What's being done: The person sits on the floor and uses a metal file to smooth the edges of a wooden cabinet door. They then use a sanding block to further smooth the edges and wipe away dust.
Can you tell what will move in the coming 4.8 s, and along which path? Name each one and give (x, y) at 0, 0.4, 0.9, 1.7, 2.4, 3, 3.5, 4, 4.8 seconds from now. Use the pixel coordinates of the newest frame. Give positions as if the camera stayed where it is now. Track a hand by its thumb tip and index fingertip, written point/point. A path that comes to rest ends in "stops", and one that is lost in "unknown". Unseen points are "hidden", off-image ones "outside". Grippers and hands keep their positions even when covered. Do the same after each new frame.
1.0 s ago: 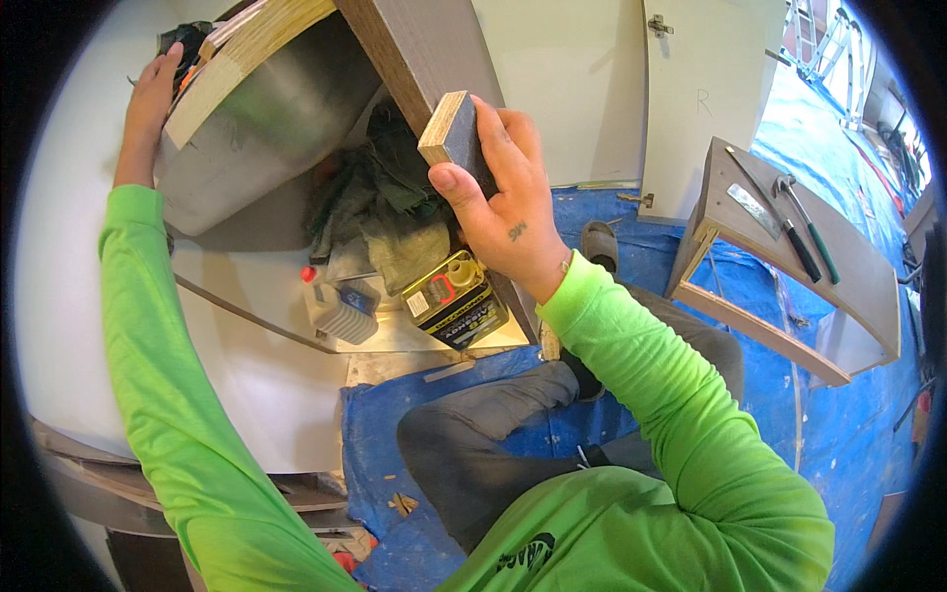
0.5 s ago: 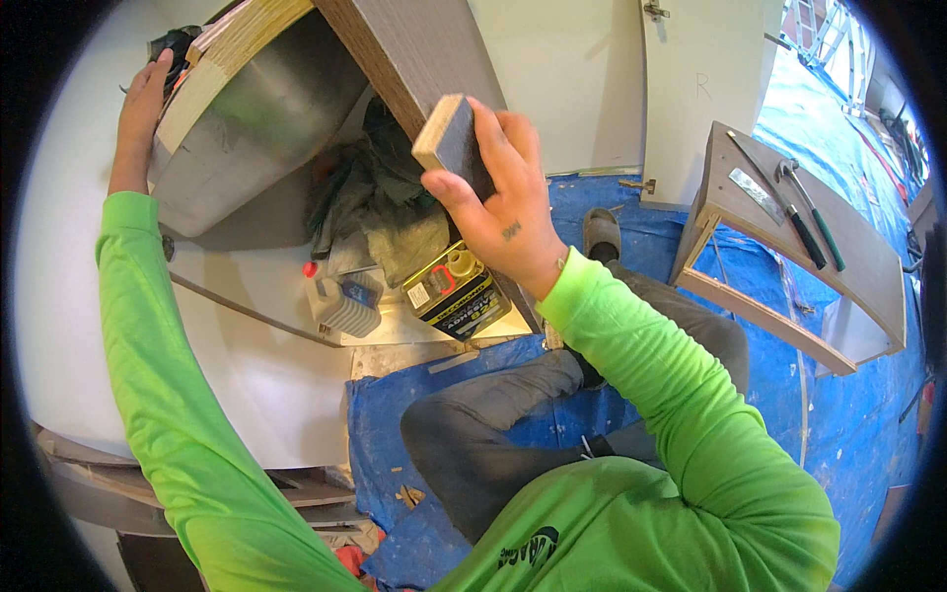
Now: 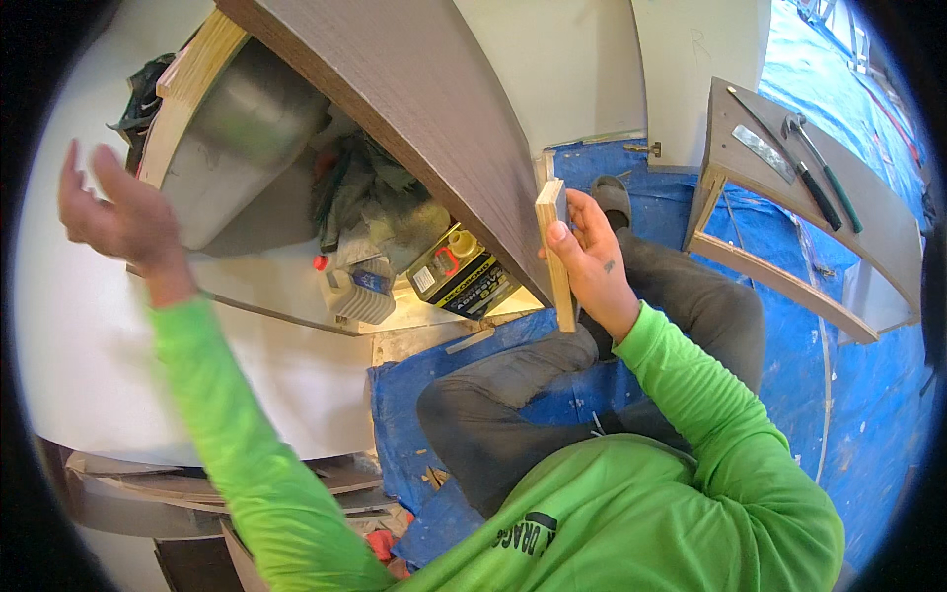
wooden sanding block with dark sandpaper: (556, 249) (552, 236) (487, 238) (404, 111) (418, 142) (313, 15) (322, 13) (314, 20) outside
left hand: (114, 137)/(78, 144) (457, 188)/(343, 158) (539, 350)/(505, 323) (546, 354)/(529, 334) (556, 350)/(545, 362) stops
right hand: (548, 226)/(551, 195) (542, 217)/(552, 174) (471, 248)/(480, 181) (389, 155)/(412, 51) (395, 164)/(417, 65) (262, 39)/outside (281, 33)/outside (280, 10)/outside (254, 5)/outside

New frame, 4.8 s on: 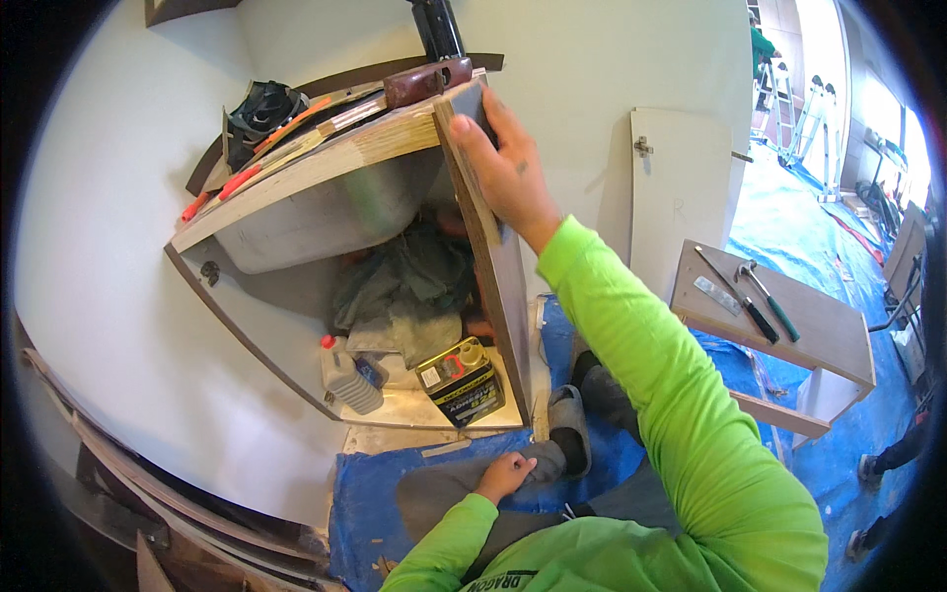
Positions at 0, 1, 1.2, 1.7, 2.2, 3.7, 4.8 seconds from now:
wooden sanding block with dark sandpaper: (469, 130) (603, 436) (601, 439) (598, 441) (589, 444) stops
left hand: (535, 462)/(523, 465) (445, 116)/(425, 82) (427, 80)/(416, 58) (442, 225)/(466, 199) (432, 209)/(452, 182) (533, 522)/(537, 518) (446, 465)/(430, 458)
right hand: (455, 130)/(478, 90) (595, 416)/(589, 411) (592, 418)/(588, 412) (588, 421)/(586, 413) (579, 427)/(587, 417) (578, 425)/(590, 413) (575, 434)/(587, 424)

